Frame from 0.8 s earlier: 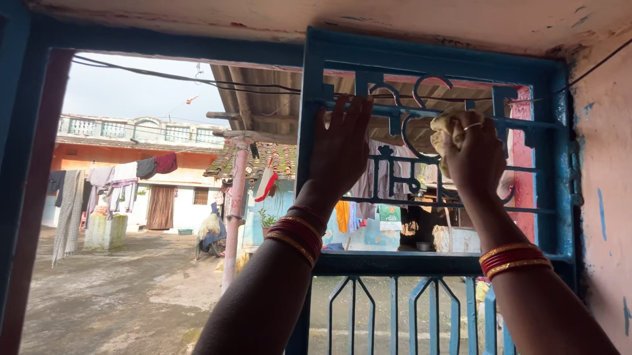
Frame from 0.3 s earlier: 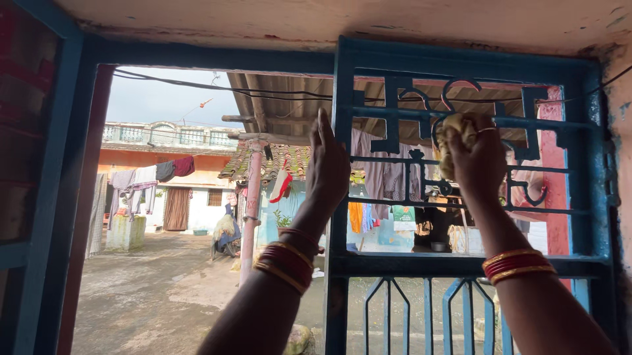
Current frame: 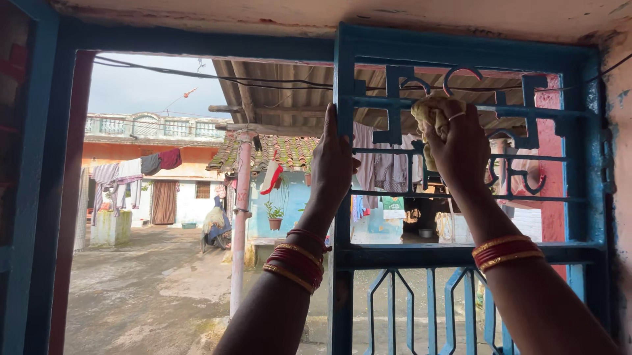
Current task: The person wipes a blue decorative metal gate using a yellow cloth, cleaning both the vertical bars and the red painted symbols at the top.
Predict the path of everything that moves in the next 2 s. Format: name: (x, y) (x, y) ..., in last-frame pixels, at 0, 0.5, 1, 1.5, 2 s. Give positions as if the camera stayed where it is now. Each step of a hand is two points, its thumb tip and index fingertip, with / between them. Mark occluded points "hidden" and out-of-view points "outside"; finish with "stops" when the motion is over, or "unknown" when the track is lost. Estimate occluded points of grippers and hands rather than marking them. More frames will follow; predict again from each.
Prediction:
yellow cloth: (436, 123) (403, 146) (414, 174) (415, 185) (455, 197)
blue decorative metal gate: (466, 192) (464, 208) (479, 208) (469, 215) (485, 212)
left hand: (345, 138)/(328, 105) (361, 141)/(340, 113) (360, 153)/(361, 156) (362, 168)/(360, 170) (371, 176)/(354, 158)
right hand: (418, 125)/(428, 108) (406, 160)/(414, 143) (407, 182)/(425, 156) (396, 187)/(418, 167) (456, 191)/(481, 176)

